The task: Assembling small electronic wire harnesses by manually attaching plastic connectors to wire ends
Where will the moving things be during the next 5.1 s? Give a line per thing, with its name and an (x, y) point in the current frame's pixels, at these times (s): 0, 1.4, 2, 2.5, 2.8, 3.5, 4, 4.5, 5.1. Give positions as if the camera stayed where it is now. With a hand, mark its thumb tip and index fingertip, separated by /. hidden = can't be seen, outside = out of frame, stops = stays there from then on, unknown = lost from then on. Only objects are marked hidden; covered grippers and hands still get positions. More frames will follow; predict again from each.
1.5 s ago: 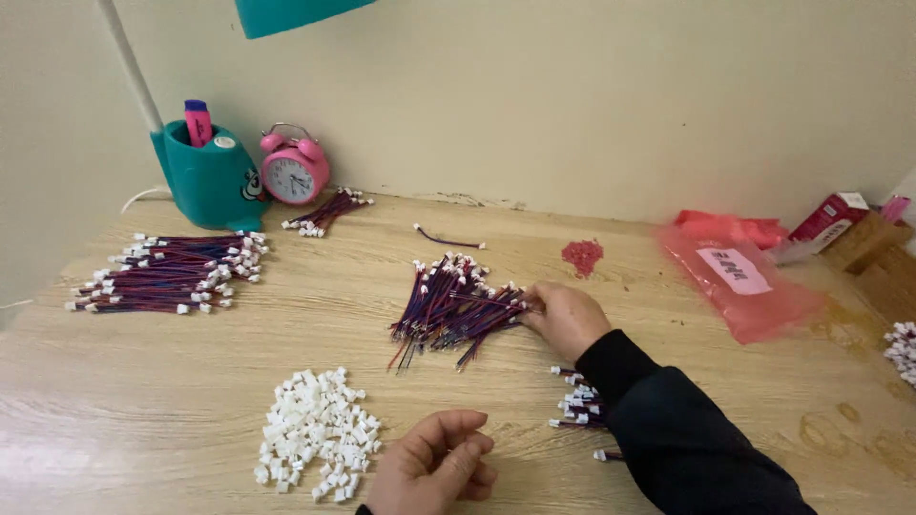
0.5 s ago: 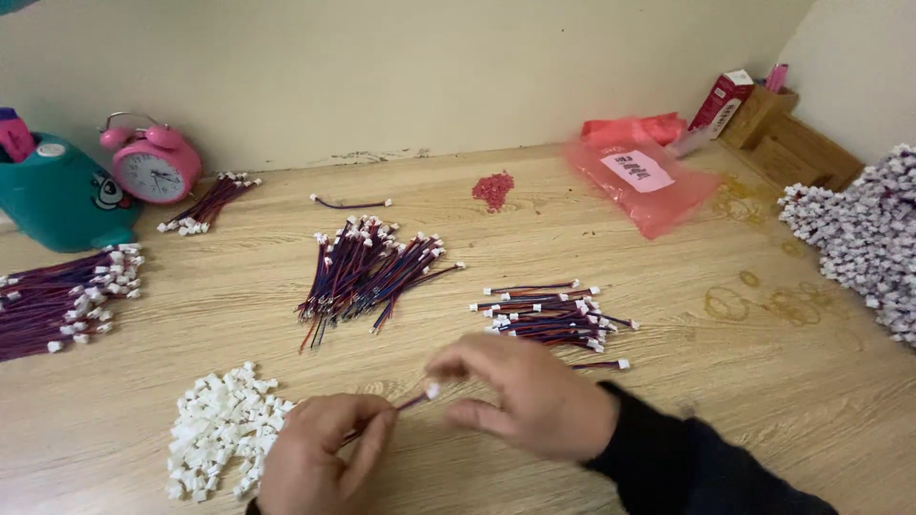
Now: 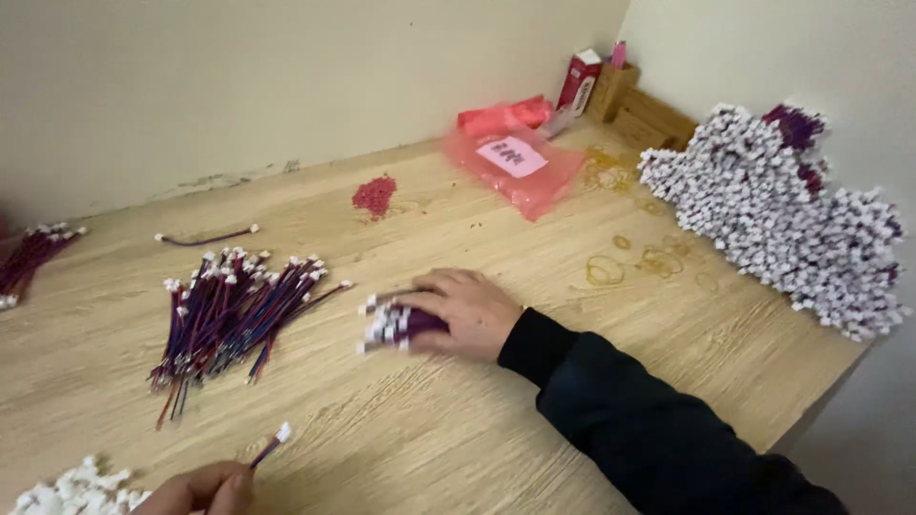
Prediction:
red and blue wire harness: (263, 454) (275, 441) (288, 408) (282, 420) (286, 437) (284, 424) (285, 440) (306, 483) outside
bundle of finished wire harnesses: (412, 322) (477, 273) stops
left hand: (244, 470)/(247, 463) (251, 464)/(262, 461) (255, 442)/(264, 447) (255, 448)/(265, 449) (272, 444)/(278, 438) (261, 438)/(268, 447) (238, 466)/(245, 465) outside (184, 508)/(178, 503)
right hand: (413, 346)/(401, 296) (298, 422)/(283, 417) (323, 378)/(319, 373) (297, 400)/(292, 380) (293, 440)/(303, 444) (299, 423)/(304, 431) (304, 433)/(314, 442) (298, 479)/(310, 487) (253, 507)/outside

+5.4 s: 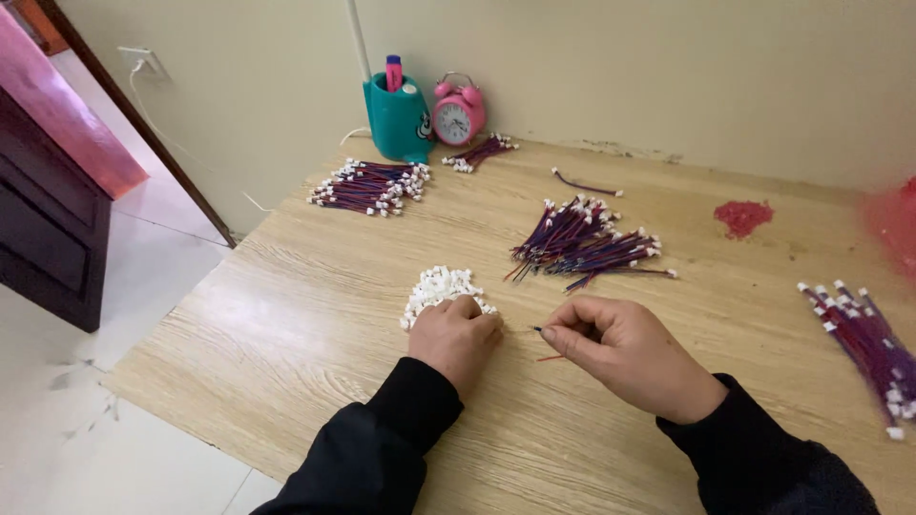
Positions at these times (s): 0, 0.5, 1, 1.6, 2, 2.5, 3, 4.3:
red and blue wire harness: (548, 342) (540, 335) (510, 335) (516, 322) (513, 325) (514, 324) (515, 325) (509, 315)
small white plastic connector: hidden (513, 333) (493, 320) (498, 314) (506, 328) stops
left hand: (497, 331)/(493, 324) (509, 340)/(509, 330) (488, 325)/(495, 311) (494, 314)/(499, 304) (500, 327)/(506, 317) (503, 328)/(503, 315) stops
right hand: (550, 334)/(545, 341) (545, 331)/(539, 334) (522, 332)/(520, 336) (527, 324)/(526, 328) (522, 327)/(524, 334) (525, 328)/(526, 333) (525, 329)/(527, 336) (517, 322)/(526, 330)

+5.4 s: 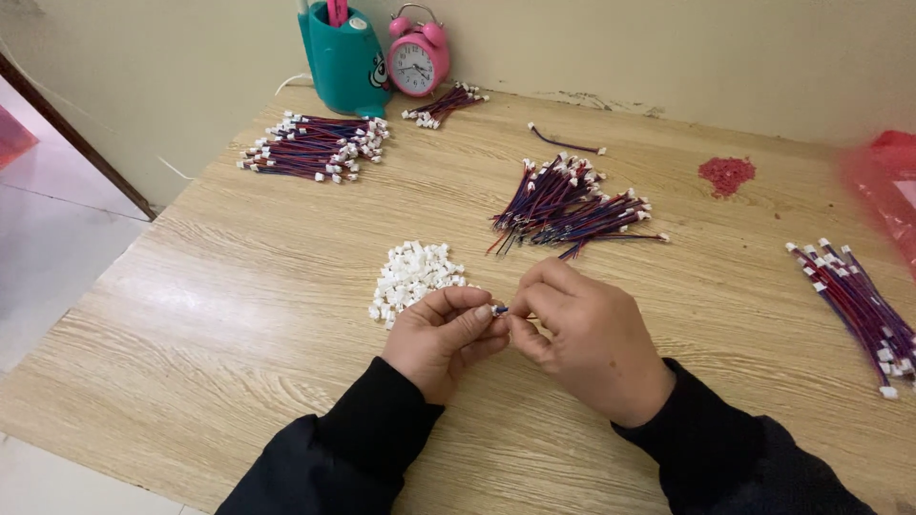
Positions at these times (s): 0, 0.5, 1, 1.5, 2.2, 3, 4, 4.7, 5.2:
red and blue wire harness: (511, 312) (542, 327) (689, 360) stops
small white plastic connector: (495, 309) (512, 323) (591, 347) (591, 347) (591, 347) hidden hidden hidden hidden
red and blue wire harness: (625, 236) (625, 236) (625, 237) (634, 205) (581, 311) (515, 313) (506, 304) stops
left hand: (489, 311)/(485, 299) (491, 318)/(489, 305) (490, 326)/(492, 314) (486, 316)/(491, 298) (549, 322)/(552, 330) (499, 317)/(505, 309) (486, 303)/(493, 311) (498, 312)/(497, 316) (486, 308)/(487, 306)
right hand: (514, 312)/(529, 328) (535, 335)/(546, 337) (653, 241)/(667, 234) (659, 209)/(665, 203) (604, 317)/(599, 302) (528, 315)/(533, 327) (521, 308)/(528, 326) (508, 311)/(513, 324) (514, 309)/(512, 300)

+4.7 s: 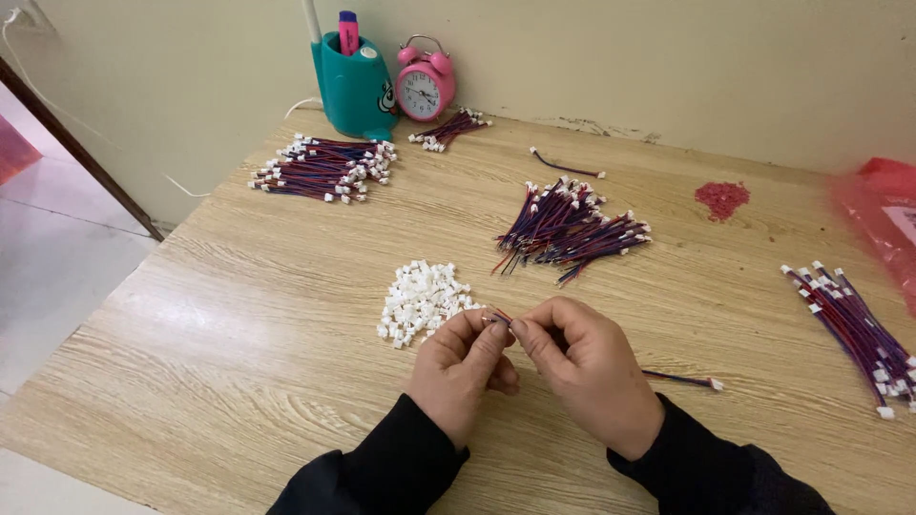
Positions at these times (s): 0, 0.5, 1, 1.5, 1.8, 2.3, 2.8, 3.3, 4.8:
red and blue wire harness: (502, 320) (509, 321) (516, 346) (518, 347) stops
left hand: (504, 328)/(502, 332) (493, 324)/(494, 322) (468, 329)/(470, 317) (485, 332)/(476, 332) (487, 330)/(486, 321) (499, 338)/(505, 323) (495, 340)/(496, 325) (496, 343)/(497, 326) (498, 347)/(503, 333)
right hand: (515, 327)/(519, 339) (520, 325)/(519, 317) (524, 337)/(525, 348) (528, 339)/(526, 346) (530, 341)/(528, 348) (532, 335)/(541, 354) (536, 343)/(545, 361) stops

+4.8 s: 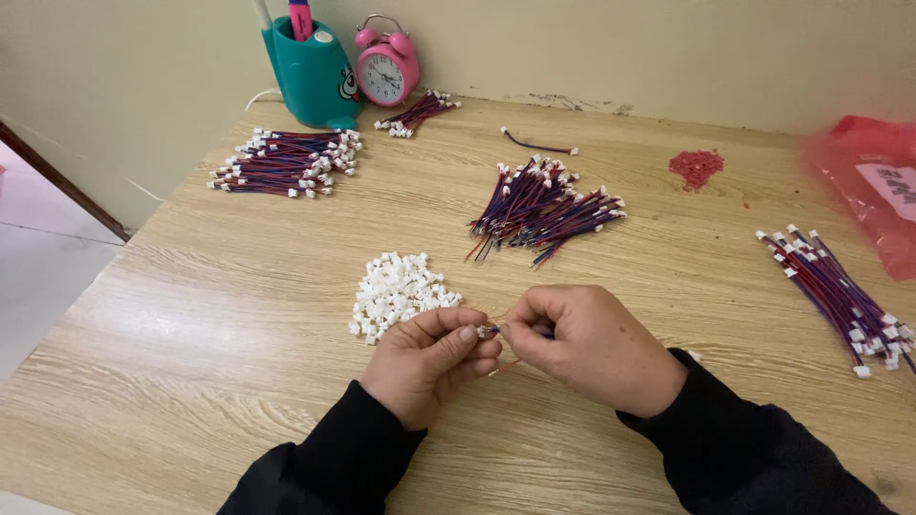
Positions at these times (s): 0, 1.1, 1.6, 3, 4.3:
red and blue wire harness: (499, 333) (493, 333) (488, 323) (485, 319) (552, 323)
small white plastic connector: (481, 332) (482, 334) (474, 323) (469, 321) (520, 323)
right hand: (509, 330)/(521, 346) (499, 332)/(506, 348) (494, 326)/(492, 331) (497, 319)/(505, 328) (544, 330)/(554, 328)

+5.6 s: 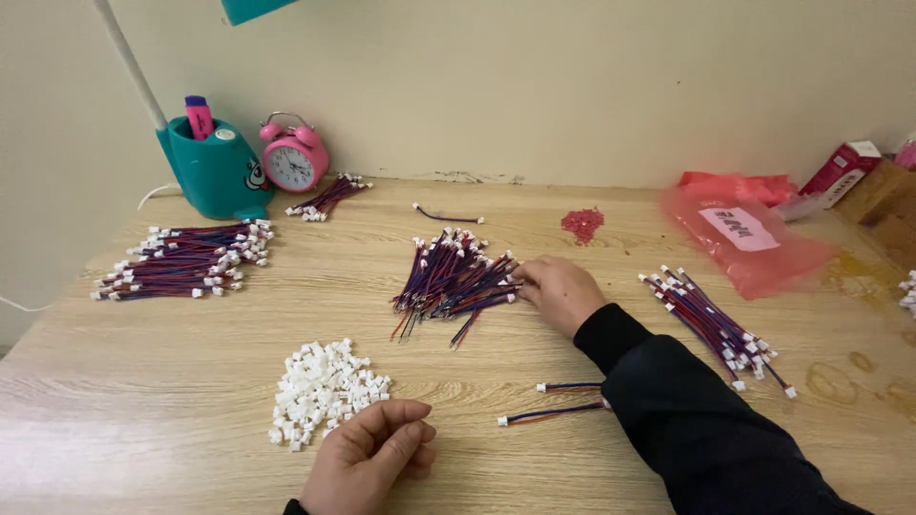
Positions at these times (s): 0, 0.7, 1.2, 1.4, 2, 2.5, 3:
red and blue wire harness: (490, 289) (505, 274) (436, 416) (449, 416) (410, 426) (407, 422) (396, 456)
left hand: (418, 428)/(426, 412) (389, 409)/(384, 371) (450, 421)/(451, 393) (434, 427)/(442, 425) (400, 432)/(407, 448) (390, 430)/(393, 431) (369, 465)/(373, 463)
right hand: (517, 291)/(515, 279) (537, 270)/(535, 257) (452, 415)/(444, 407) (462, 429)/(454, 415) (414, 434)/(420, 424) (416, 424)/(429, 432) (404, 455)/(401, 457)

